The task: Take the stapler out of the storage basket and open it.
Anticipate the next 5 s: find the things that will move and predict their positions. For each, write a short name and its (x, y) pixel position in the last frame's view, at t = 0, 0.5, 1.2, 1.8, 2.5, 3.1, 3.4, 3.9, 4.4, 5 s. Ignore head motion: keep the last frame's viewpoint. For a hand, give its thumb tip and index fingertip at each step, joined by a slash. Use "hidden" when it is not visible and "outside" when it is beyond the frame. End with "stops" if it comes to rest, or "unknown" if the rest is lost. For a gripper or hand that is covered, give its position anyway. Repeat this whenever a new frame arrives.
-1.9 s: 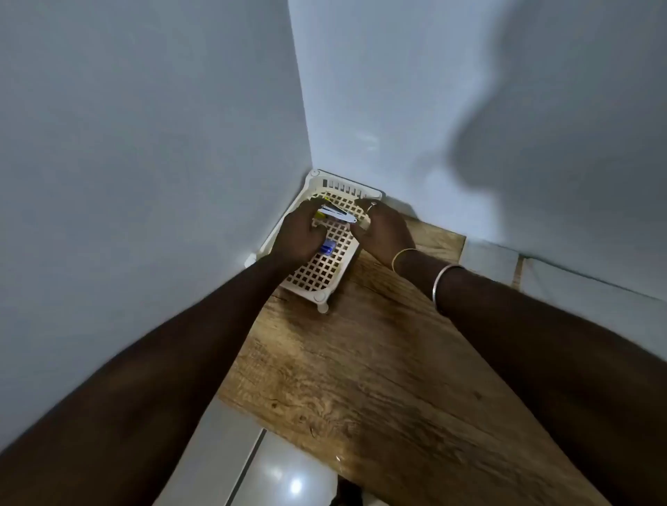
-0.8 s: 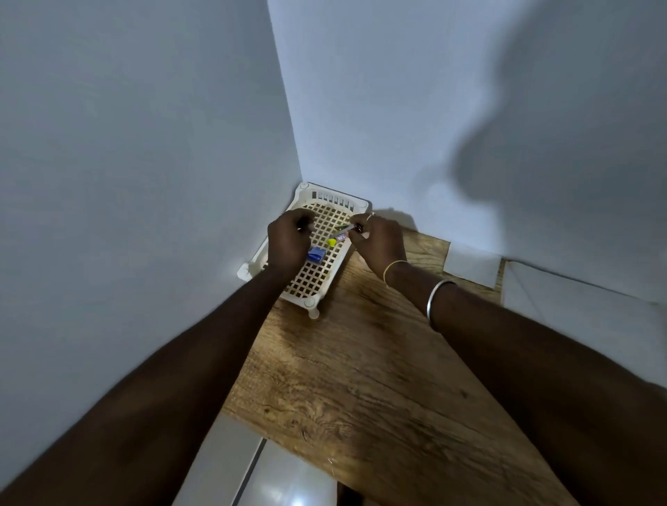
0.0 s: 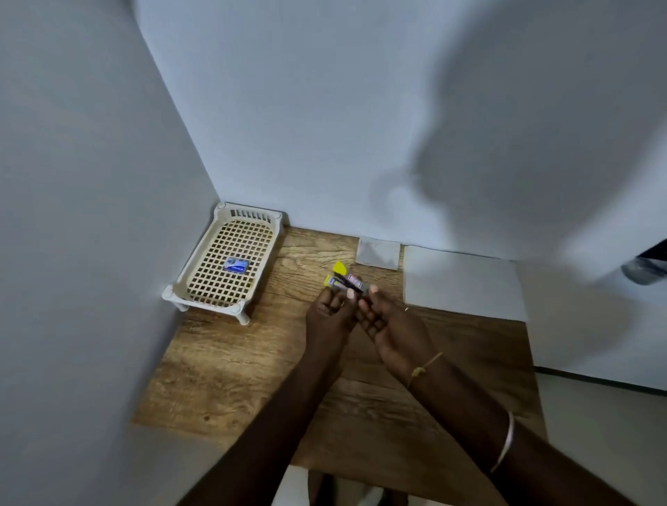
metal stapler with yellow tips: (346, 282) (375, 274) (375, 265) (381, 270) (376, 270) (379, 282) (377, 281) (359, 261) (360, 268) (372, 357)
left hand: (356, 293)/(357, 283) (371, 282)/(375, 278) (353, 250)/(357, 247) (357, 249)/(368, 240) (350, 250)/(359, 245) (358, 278)/(361, 260) (364, 276)/(369, 261) (346, 248)/(352, 241) (331, 253)/(334, 246) (346, 357)/(340, 342)
right hand: (368, 292)/(366, 291) (377, 276)/(379, 275) (402, 281)/(404, 271) (360, 237)/(342, 237) (353, 239)/(340, 245) (345, 265)/(358, 261) (370, 264)/(369, 267) (366, 263)/(362, 237) (380, 285)/(380, 257) (400, 376)/(404, 362)

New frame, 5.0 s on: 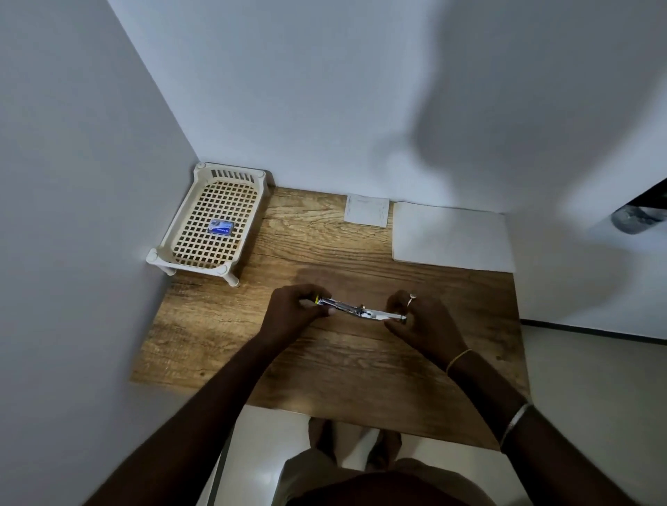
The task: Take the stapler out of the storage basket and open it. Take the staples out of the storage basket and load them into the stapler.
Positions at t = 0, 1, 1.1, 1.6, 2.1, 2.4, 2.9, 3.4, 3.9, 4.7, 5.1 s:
small blue staple box: (220, 226) (220, 226) (220, 226) (220, 226) (220, 226) (220, 226) (218, 227) (228, 223) (303, 266) (330, 266) (326, 267)
left hand: (334, 312)/(328, 298) (336, 324)/(332, 312) (336, 324)/(332, 311) (329, 331)/(321, 299) (224, 253)/(221, 234) (195, 236)/(189, 217) (200, 232)/(202, 220) (211, 226)/(209, 213) (285, 262)/(292, 259) (311, 263)/(314, 253) (322, 271)/(311, 261)
right hand: (387, 327)/(391, 313) (386, 334)/(391, 323) (387, 333)/(391, 323) (384, 328)/(392, 309) (285, 254)/(290, 234) (233, 236)/(236, 214) (227, 232)/(232, 220) (238, 232)/(242, 209) (315, 278)/(317, 254) (339, 279)/(349, 254) (336, 280)/(347, 256)

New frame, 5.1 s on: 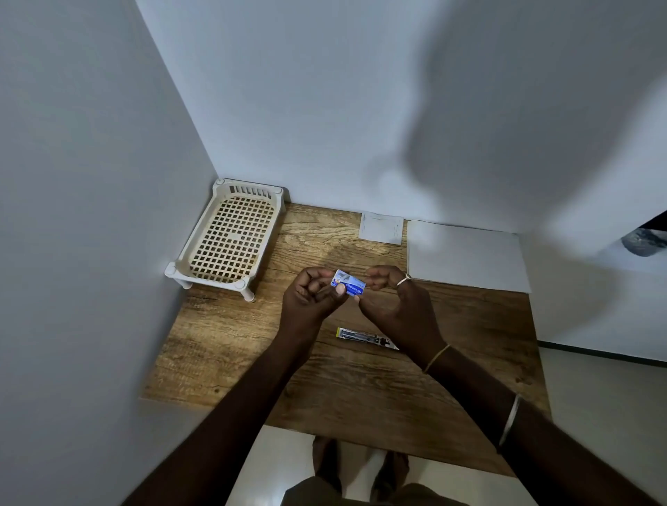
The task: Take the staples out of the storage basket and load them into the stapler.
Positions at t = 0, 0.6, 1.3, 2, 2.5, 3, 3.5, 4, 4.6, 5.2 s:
small blue staple box: (348, 284) (345, 282) (345, 286) (342, 290) (344, 295) (345, 293) (347, 299) (345, 306) (341, 310) (340, 317)
strip of staples: hidden hidden hidden hidden hidden hidden hidden (367, 315) (374, 327) (360, 344)
left hand: (344, 288)/(333, 278) (335, 284)/(332, 289) (334, 288)/(331, 271) (336, 288)/(330, 274) (339, 295)/(333, 279) (340, 293)/(333, 279) (343, 300)/(337, 287) (338, 304)/(334, 290) (333, 314)/(329, 298) (334, 323)/(328, 307)
right hand: (358, 298)/(369, 274) (356, 294)/(367, 273) (361, 303)/(368, 284) (368, 302)/(367, 295) (368, 311)/(366, 309) (367, 309)/(365, 304) (369, 314)/(366, 311) (373, 329)/(377, 326) (381, 338)/(379, 339) (365, 358)/(366, 357)

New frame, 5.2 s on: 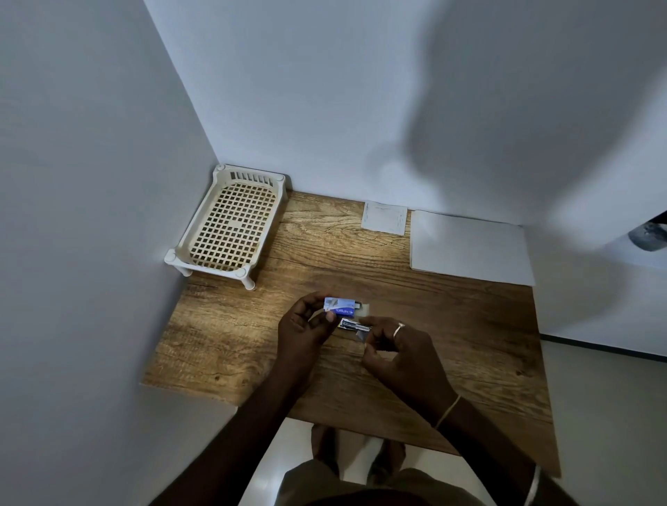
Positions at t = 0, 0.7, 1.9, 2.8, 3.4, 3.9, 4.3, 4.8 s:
small blue staple box: (342, 307) (335, 363) stops
strip of staples: (362, 335) (349, 393) (346, 371) (363, 326) stops
left hand: (335, 313)/(329, 297) (331, 369)/(327, 347) (339, 366)/(350, 343) (364, 333)/(368, 331) (351, 330)/(358, 311) (354, 333)/(357, 319) stops
right hand: (366, 349)/(367, 348) (354, 407)/(352, 399) (353, 370)/(355, 370) (371, 335)/(372, 327) (366, 328)/(368, 322) stops

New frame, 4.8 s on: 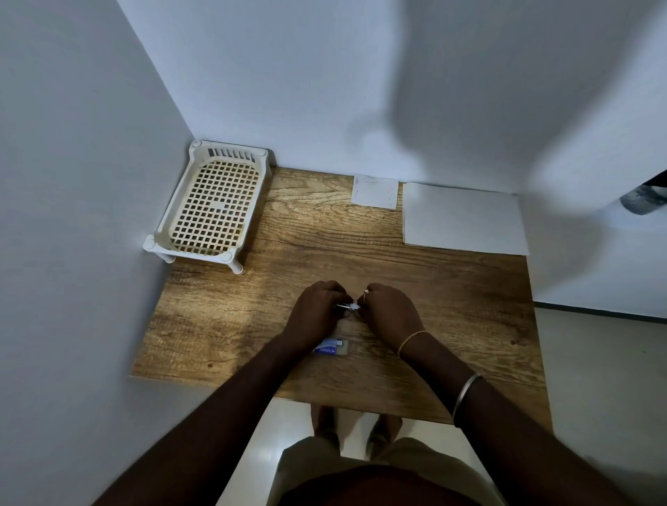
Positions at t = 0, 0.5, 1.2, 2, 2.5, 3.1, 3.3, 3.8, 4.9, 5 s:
metal stapler with yellow tips: (347, 307) (348, 307) (367, 234) (380, 204) (409, 239) (405, 239) (405, 238) (408, 247) (382, 244) (382, 244)
left hand: (346, 312)/(351, 300) (345, 311)/(350, 300) (359, 239)/(361, 223) (368, 204)/(371, 189) (378, 213)/(383, 203) (375, 213)/(378, 199) (377, 213)/(381, 199) (377, 217)/(383, 205) (367, 237)/(370, 224) (366, 235)/(369, 223)
right hand: (360, 303)/(362, 305) (360, 309)/(362, 310) (376, 242)/(371, 237) (390, 213)/(387, 199) (410, 209)/(376, 203) (404, 215)/(385, 216) (405, 216)/(396, 226) (402, 214)/(396, 224) (390, 233)/(392, 217) (391, 236)/(394, 220)

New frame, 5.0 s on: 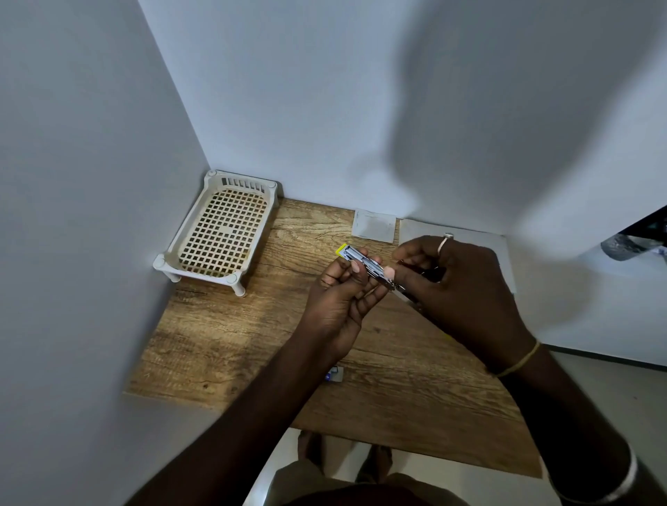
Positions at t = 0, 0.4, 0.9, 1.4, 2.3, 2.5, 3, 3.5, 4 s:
metal stapler with yellow tips: (380, 274) (373, 264) (378, 264) (400, 269) (389, 249) (392, 251) (388, 250) (388, 296) (375, 336)
left hand: (366, 266)/(369, 256) (374, 269)/(379, 257) (376, 266)/(378, 254) (367, 257)/(367, 243) (374, 245)/(388, 254) (390, 240)/(391, 267) (392, 250)/(399, 258) (375, 311)/(370, 281) (366, 349)/(366, 317)
right hand: (389, 268)/(392, 254) (384, 271)/(381, 255) (391, 265)/(390, 246) (433, 292)/(441, 270) (405, 252)/(387, 252) (410, 253)/(395, 258) (404, 260)/(394, 260) (390, 311)/(391, 285) (375, 350)/(379, 334)

